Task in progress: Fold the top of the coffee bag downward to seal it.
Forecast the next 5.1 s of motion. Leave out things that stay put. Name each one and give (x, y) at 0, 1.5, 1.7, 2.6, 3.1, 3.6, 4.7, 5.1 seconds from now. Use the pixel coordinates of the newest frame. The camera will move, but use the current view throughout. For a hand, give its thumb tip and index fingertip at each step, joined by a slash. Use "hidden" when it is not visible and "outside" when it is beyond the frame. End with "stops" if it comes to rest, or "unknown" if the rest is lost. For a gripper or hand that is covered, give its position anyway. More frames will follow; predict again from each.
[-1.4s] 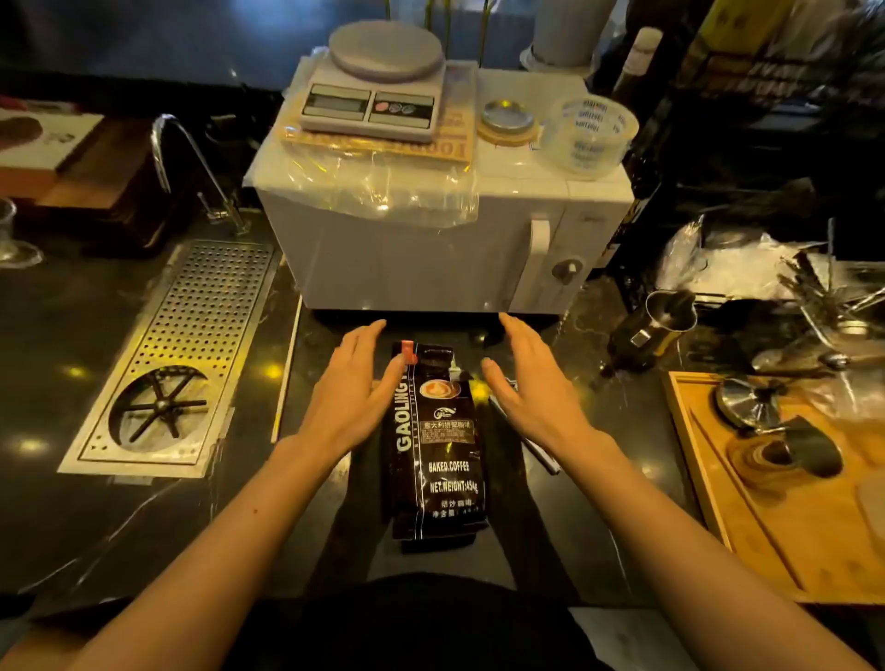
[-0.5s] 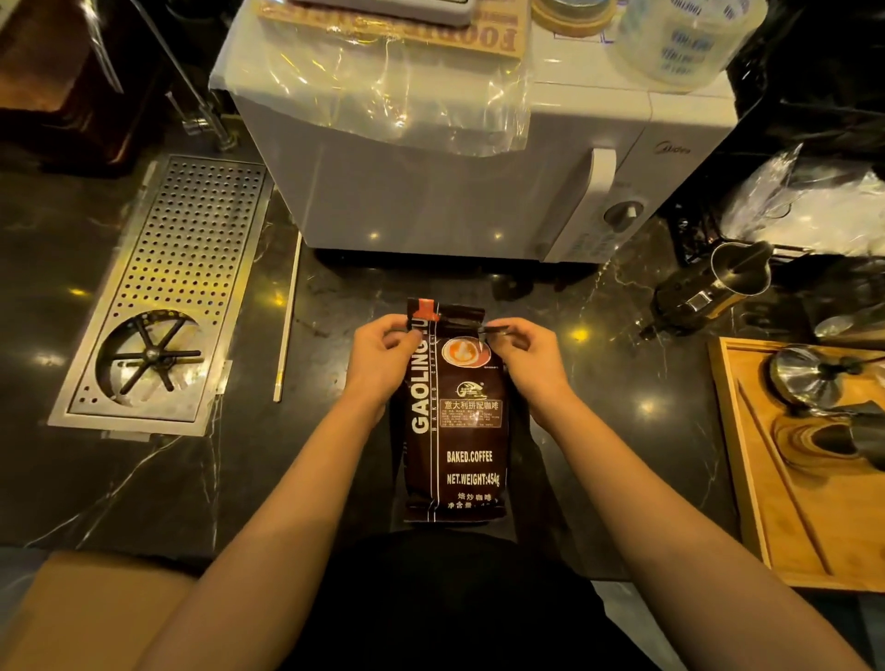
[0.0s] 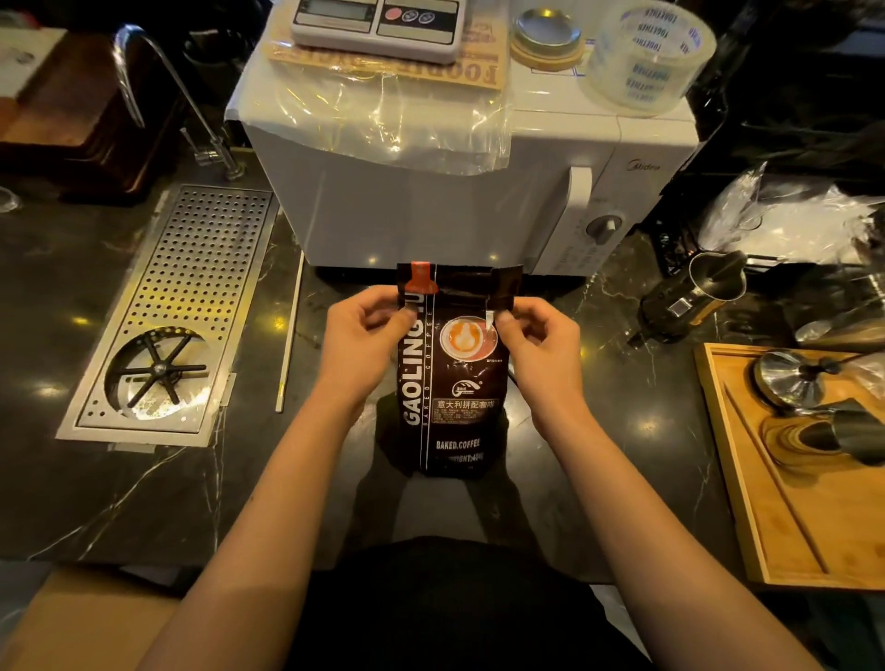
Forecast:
dark brown coffee bag: (454, 371) (452, 376) (451, 380) (453, 395) stops
left hand: (412, 313)/(419, 295) (424, 318)/(419, 295) (437, 321)/(433, 305) (454, 336)/(460, 330) (434, 336)/(448, 325) (422, 334)/(437, 323) (431, 346)/(435, 333) (432, 345)/(436, 331)
right hand: (502, 315)/(493, 309) (499, 310)/(491, 306) (497, 311)/(491, 312) (473, 327)/(468, 336) (477, 331)/(475, 330) (491, 333)/(484, 328) (497, 350)/(495, 327) (492, 352)/(495, 326)

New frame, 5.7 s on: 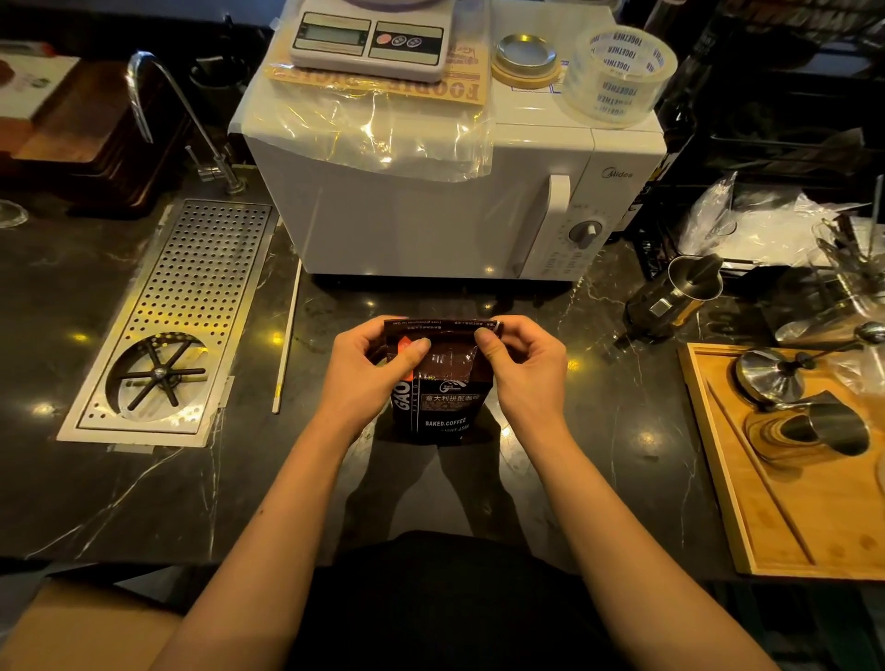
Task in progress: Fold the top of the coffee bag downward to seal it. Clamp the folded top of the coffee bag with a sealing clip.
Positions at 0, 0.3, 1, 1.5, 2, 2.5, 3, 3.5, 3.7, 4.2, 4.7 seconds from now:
light blue sealing clip: hidden hidden hidden hidden (530, 386) (534, 389) (538, 386) (491, 291) (487, 282) (470, 310) (453, 326)
left hand: (428, 343)/(425, 319) (428, 322)/(428, 314) (414, 333)/(420, 331) stops
right hand: (480, 332)/(480, 325) (480, 333)/(480, 323) (474, 314)/(472, 317) (480, 327)/(476, 333) (546, 400)/(556, 376) (545, 419)/(548, 417) (548, 408)/(552, 407) (521, 339)/(517, 329) (514, 335)/(508, 324) (502, 340)/(503, 323) (481, 338)/(485, 312)

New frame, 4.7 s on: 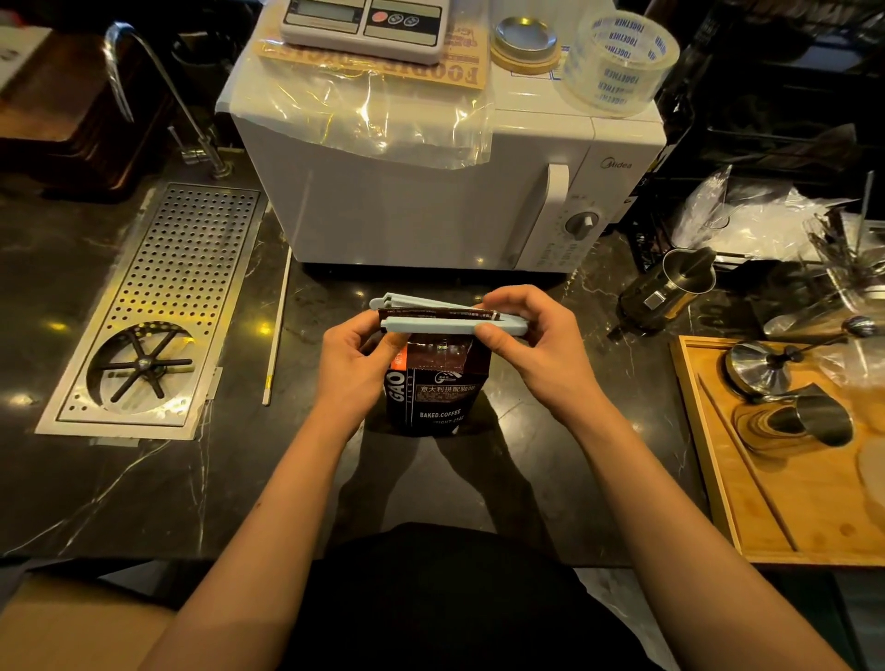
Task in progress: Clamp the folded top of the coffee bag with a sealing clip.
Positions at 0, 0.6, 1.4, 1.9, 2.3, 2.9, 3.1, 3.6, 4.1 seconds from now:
light blue sealing clip: (449, 317) (425, 318) (429, 317) (429, 324) (428, 326) (429, 329) (429, 331) stops
left hand: (409, 324)/(413, 303) (407, 328)/(413, 310) (425, 337)/(409, 308) (399, 327)/(392, 298) (386, 324)/(385, 300) (386, 325)/(383, 311) (386, 328)/(383, 308) (381, 327)/(387, 316) (408, 340)/(407, 313)
right hand: (478, 329)/(483, 304) (443, 328)/(448, 294) (448, 329)/(458, 294) (449, 329)/(459, 300) (448, 329)/(459, 305) (448, 331)/(458, 309) (448, 333)/(458, 311) (450, 336)/(460, 313) (440, 342)/(436, 314)

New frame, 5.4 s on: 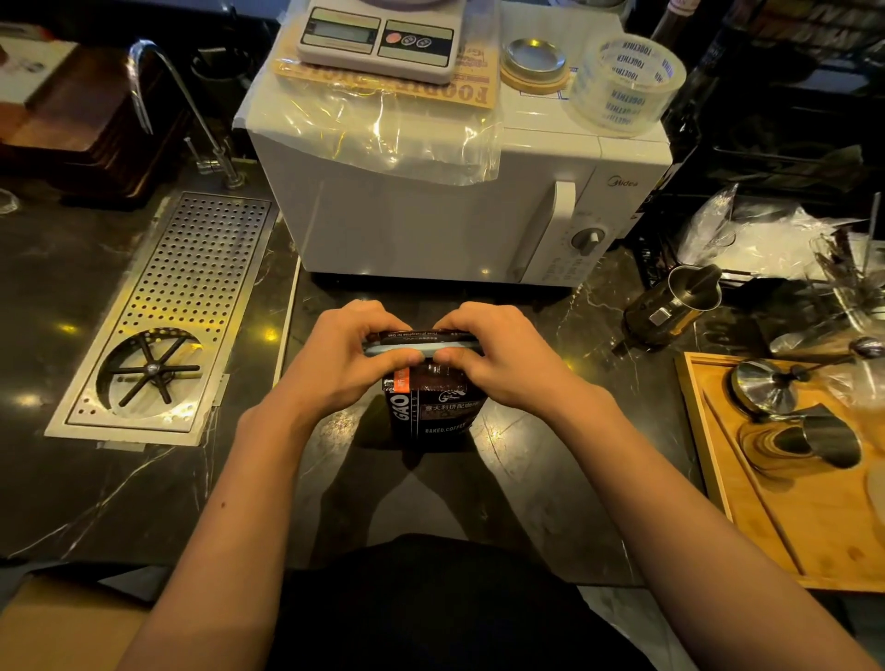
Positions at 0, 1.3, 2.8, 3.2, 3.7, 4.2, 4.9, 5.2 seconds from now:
left hand: (416, 350)/(416, 331) (416, 359)/(420, 331) (405, 351)/(395, 328) (393, 352)/(388, 331) (389, 348)/(388, 322) (395, 347)/(397, 324) (430, 332)/(429, 325) (419, 336)/(421, 329)
right hand: (435, 350)/(431, 332) (464, 357)/(457, 331) (470, 345)/(473, 324) (477, 347)/(481, 329) (489, 343)/(485, 323) (474, 347)/(474, 329) (442, 331)/(441, 328) (436, 335)/(435, 336)

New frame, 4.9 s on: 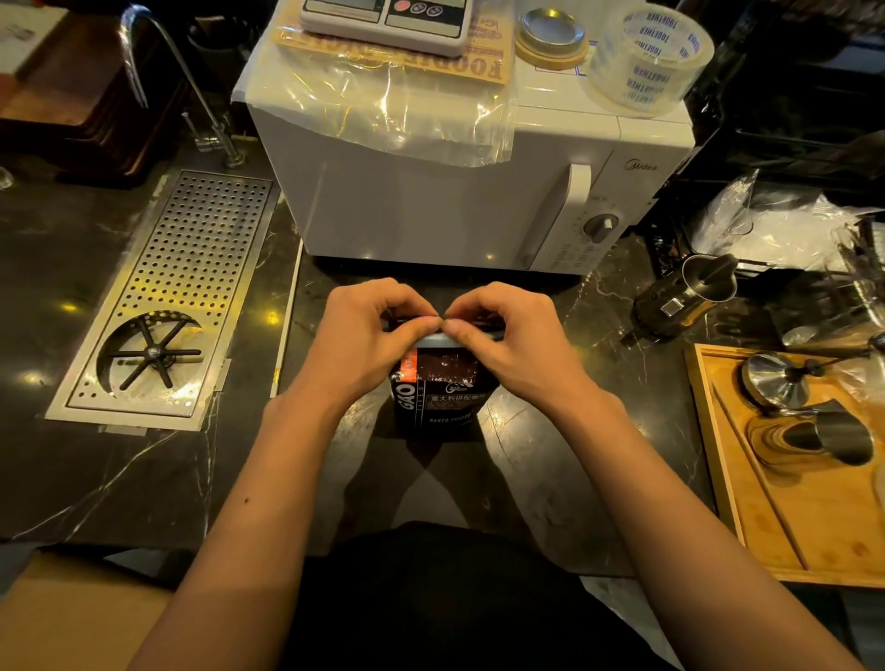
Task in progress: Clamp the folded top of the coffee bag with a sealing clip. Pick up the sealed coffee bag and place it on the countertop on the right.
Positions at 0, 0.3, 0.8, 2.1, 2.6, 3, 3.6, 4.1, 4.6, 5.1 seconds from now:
dark brown coffee bag: (442, 383) (438, 383) (439, 389) (445, 382) (443, 369) (443, 365) (443, 363) (457, 352) (598, 322) (878, 446)
light blue sealing clip: (440, 339) (434, 344) (437, 357) (440, 341) (437, 323) (437, 316) (437, 312) (452, 295) (607, 260) outside
left hand: (436, 321)/(436, 314) (425, 325)/(427, 317) (419, 339)/(423, 323) (417, 357)/(416, 327) (432, 398)/(408, 331) (432, 404)/(405, 338) (431, 397)/(405, 335) (442, 388)/(419, 319) (586, 385)/(563, 286) (822, 514)/(826, 376)
right hand: (449, 320)/(448, 317) (442, 324)/(442, 325) (455, 334)/(457, 335) (481, 329)/(479, 326) (458, 387)/(484, 326) (454, 393)/(489, 328) (458, 393)/(490, 330) (471, 382)/(506, 315) (613, 372)/(671, 294) (855, 505)/outside

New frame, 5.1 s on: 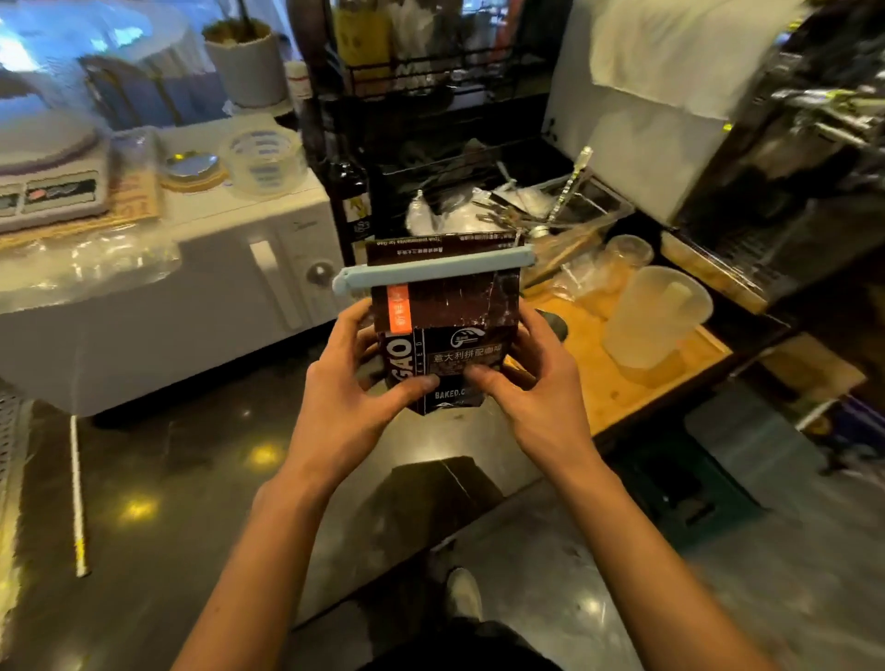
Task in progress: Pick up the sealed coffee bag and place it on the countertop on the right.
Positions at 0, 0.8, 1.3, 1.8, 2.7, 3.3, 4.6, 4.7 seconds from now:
dark brown coffee bag: (445, 325) (833, 577) outside outside outside outside hidden hidden
light blue sealing clip: (436, 268) (866, 509) outside outside outside outside hidden hidden
left hand: (433, 382)/(391, 302) (761, 639)/(748, 498) outside outside outside outside outside outside
right hand: (467, 366)/(499, 292) (825, 657)/outside outside outside outside outside unknown

